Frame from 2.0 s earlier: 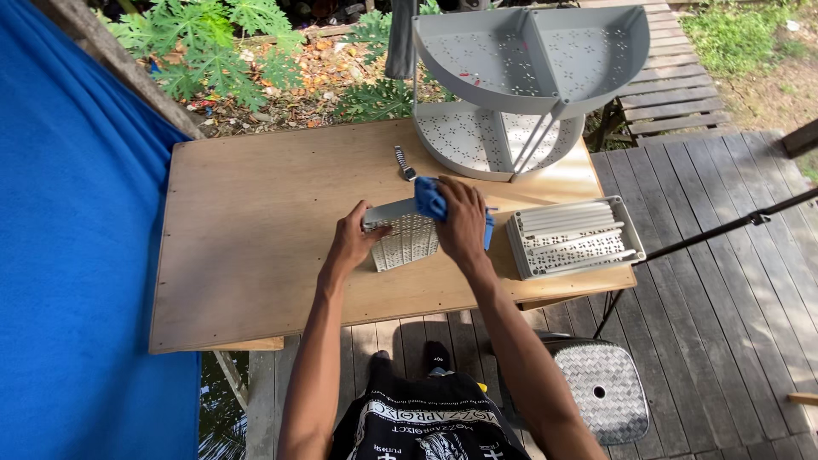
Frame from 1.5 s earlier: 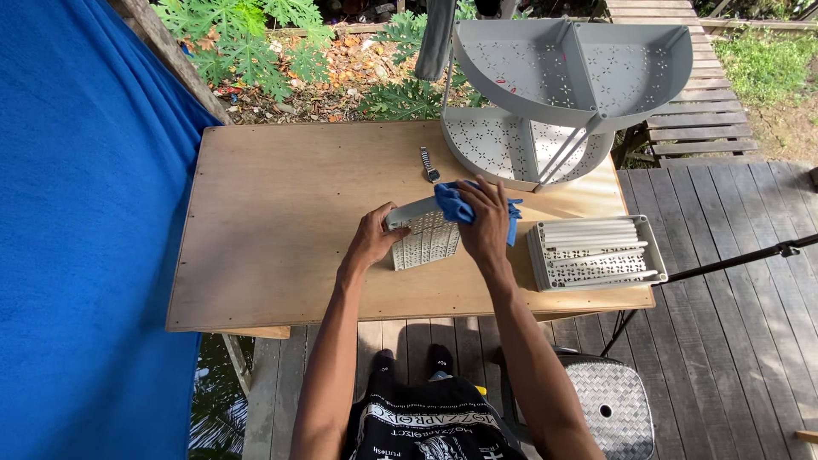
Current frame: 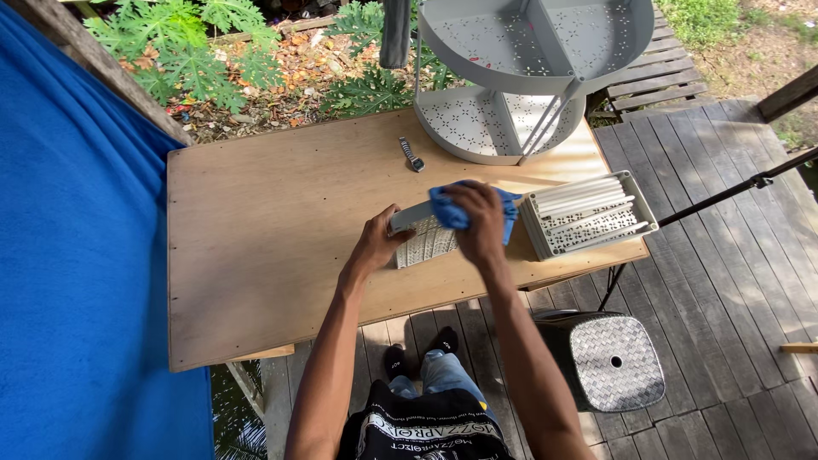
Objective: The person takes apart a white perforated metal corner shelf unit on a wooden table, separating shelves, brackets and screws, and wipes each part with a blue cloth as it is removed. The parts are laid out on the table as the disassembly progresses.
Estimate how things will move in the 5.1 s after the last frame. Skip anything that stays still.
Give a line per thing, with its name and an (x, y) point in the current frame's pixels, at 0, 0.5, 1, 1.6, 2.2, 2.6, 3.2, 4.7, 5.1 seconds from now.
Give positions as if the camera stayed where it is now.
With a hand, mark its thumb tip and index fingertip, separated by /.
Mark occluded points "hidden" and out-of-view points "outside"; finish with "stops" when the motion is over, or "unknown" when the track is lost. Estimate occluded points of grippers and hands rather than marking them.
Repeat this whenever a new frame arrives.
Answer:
blue cloth: (455, 208) (456, 209) (458, 211) (450, 219) (458, 201) (465, 200) (467, 177) (492, 205) (492, 205)
white rectangular perforated tray: (426, 235) (422, 238) (415, 240) (411, 248) (428, 236) (434, 240) (434, 206) (449, 201) (452, 239)
left hand: (415, 233)/(405, 221) (415, 233)/(407, 220) (416, 231)/(410, 216) (421, 224)/(414, 218) (418, 231)/(407, 209) (445, 207)/(442, 186) (434, 192)/(425, 175) (409, 234)/(413, 218) (390, 240)/(393, 224)
right hand: (448, 212)/(440, 197) (446, 216)/(436, 197) (435, 217)/(426, 197) (420, 233)/(413, 212) (461, 209)/(454, 190) (471, 215)/(461, 184) (462, 180)/(456, 154) (524, 173)/(509, 172) (520, 244)/(511, 228)

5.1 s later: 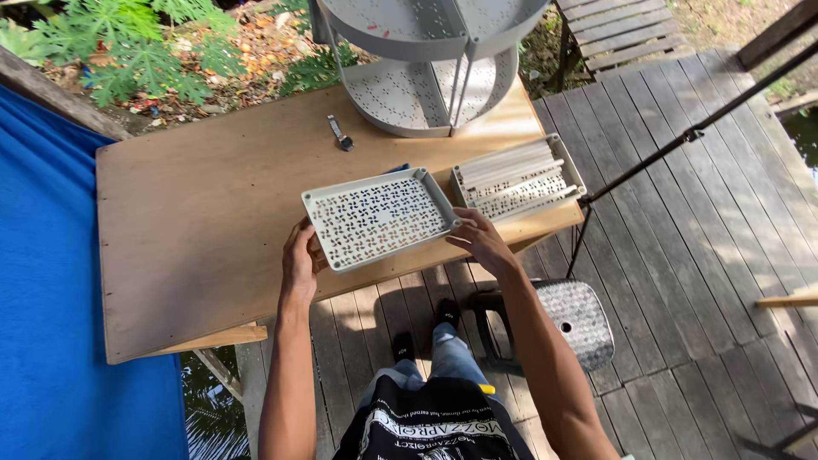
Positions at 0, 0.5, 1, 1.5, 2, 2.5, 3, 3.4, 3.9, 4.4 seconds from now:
white rectangular perforated tray: (381, 217) (396, 225) (410, 218) (411, 217) (427, 213) (462, 204) (476, 236) hidden hidden hidden
stack of white rectangular trays holding rods: (518, 180) (518, 180) (515, 179) (513, 172) (540, 164) (547, 167) (524, 175) (517, 178) (518, 182) (518, 188)
left hand: (314, 222)/(321, 206) (357, 218)/(348, 205) (365, 205)/(359, 198) (367, 203)/(360, 196) (376, 201)/(380, 192) (461, 179)/(463, 181) (481, 179)/(475, 195) (471, 182)/(459, 206) (472, 183)/(464, 212) (473, 191)/(462, 217)
right hand: (451, 217)/(445, 201) (530, 202)/(523, 207) (533, 190)/(511, 196) (532, 182)/(526, 190) (559, 175)/(550, 184) (564, 179)/(556, 188) (539, 188)/(536, 198) (528, 190)/(523, 197) (529, 197)/(525, 206) (535, 199)/(534, 206)

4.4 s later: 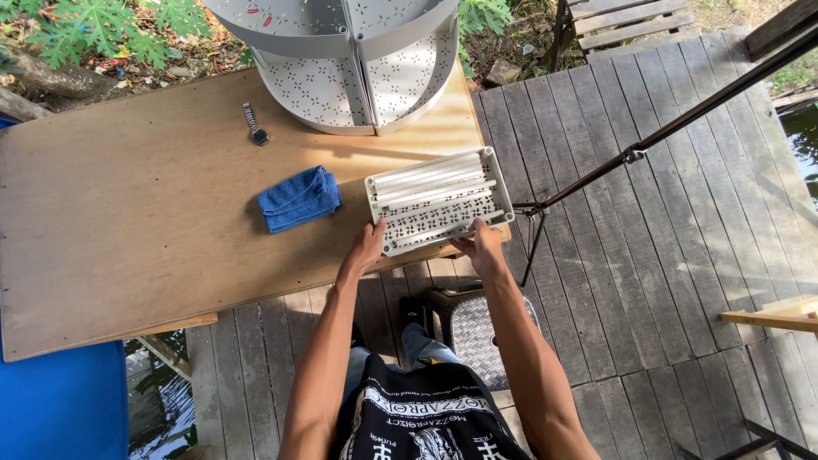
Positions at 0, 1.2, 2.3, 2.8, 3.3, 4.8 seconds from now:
grey quarter-round shelf tray: (284, 18) (284, 18) outside outside (89, 72) outside
grey quarter-round shelf tray with rods: (316, 92) (316, 92) (287, 93) (258, 90) (190, 168) (131, 172)
left hand: (394, 199)/(390, 223) (290, 156)/(292, 153) outside outside (13, 111)/(55, 114) (131, 123)/(123, 109)
right hand: (467, 209)/(466, 216) (362, 141)/(354, 130) (388, 119)/(397, 118) (364, 108)/(372, 103) (288, 141)/(295, 134) (179, 106)/(188, 123)

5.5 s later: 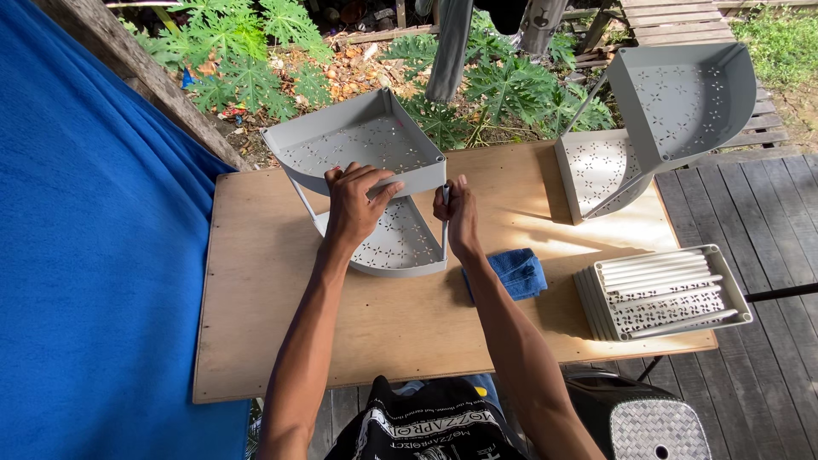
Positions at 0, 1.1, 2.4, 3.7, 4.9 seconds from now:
grey quarter-round shelf tray: (358, 144) (384, 168) (382, 143) (389, 139) (402, 155)
left hand: (402, 185)/(393, 177) (312, 156)/(285, 145) (368, 213)/(369, 198) (367, 209)/(372, 206) (315, 170)/(310, 159)
right hand: (462, 173)/(443, 201) (467, 207)/(469, 188) (398, 199)/(421, 175) (403, 183)/(420, 170) (465, 179)/(448, 182)

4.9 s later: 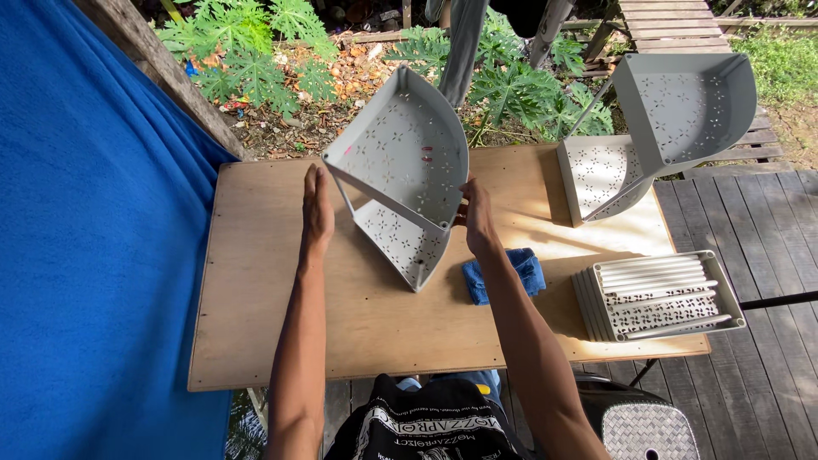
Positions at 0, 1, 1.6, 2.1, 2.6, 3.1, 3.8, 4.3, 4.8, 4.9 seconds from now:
grey quarter-round shelf tray: (406, 151) (416, 160) (460, 117) (482, 143) (513, 172) (502, 248) (504, 262) (531, 294) (516, 282) (514, 279)
left hand: (320, 162)/(315, 150) (330, 169)/(349, 187) (341, 171)/(322, 197) (319, 180)/(290, 171) (484, 229)/(444, 214) (460, 264)/(459, 245) (460, 269)/(459, 247) (488, 286)/(487, 256) (469, 284)/(466, 252) (468, 280)/(465, 247)
right hand: (469, 176)/(451, 179) (489, 180)/(477, 184) (533, 172)/(513, 168) (544, 196)/(527, 188) (576, 228)/(561, 211) (530, 262)/(529, 235) (524, 269)/(523, 261) (511, 252)/(503, 234) (528, 245)/(526, 241) (537, 239)/(535, 238)

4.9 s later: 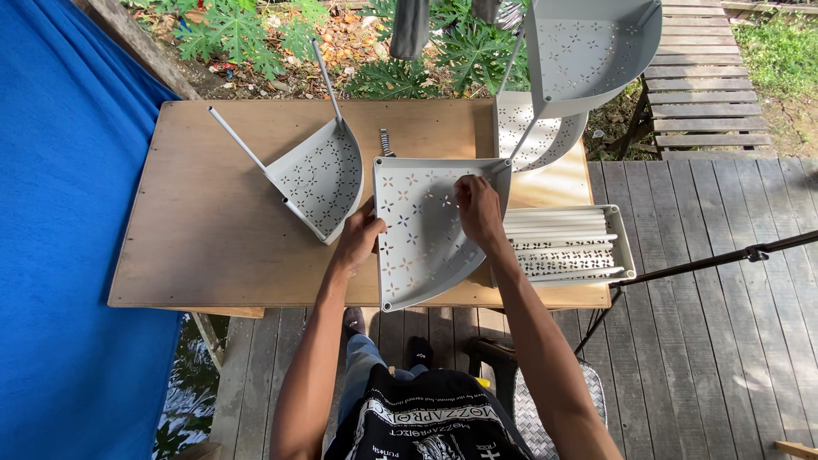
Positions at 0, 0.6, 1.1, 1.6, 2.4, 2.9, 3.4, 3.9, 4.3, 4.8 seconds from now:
blue cloth: (428, 232) (428, 232) (428, 232) (426, 229) (457, 207) (369, 217) (421, 161) (467, 168) (449, 169) (404, 214)
grey quarter-round shelf tray: (432, 226) (419, 196) (392, 183) (365, 210) (361, 197) (387, 176) (421, 179) (430, 192) (427, 209) (409, 155)
left hand: (384, 223)/(388, 194) (379, 201)/(382, 190) (355, 194)/(356, 180) (343, 229)/(315, 195) (329, 217)/(309, 190) (345, 193)/(327, 160) (386, 180)/(374, 148) (392, 178)/(390, 153) (384, 185)/(385, 162) (349, 155)/(349, 134)
right hand: (459, 190)/(458, 189) (517, 175)/(512, 176) (531, 177)/(528, 174) (432, 216)/(428, 195) (454, 186)/(455, 191) (376, 244)/(375, 208) (422, 181)/(435, 151) (464, 174)/(478, 153) (452, 189)/(448, 150) (404, 245)/(378, 239)

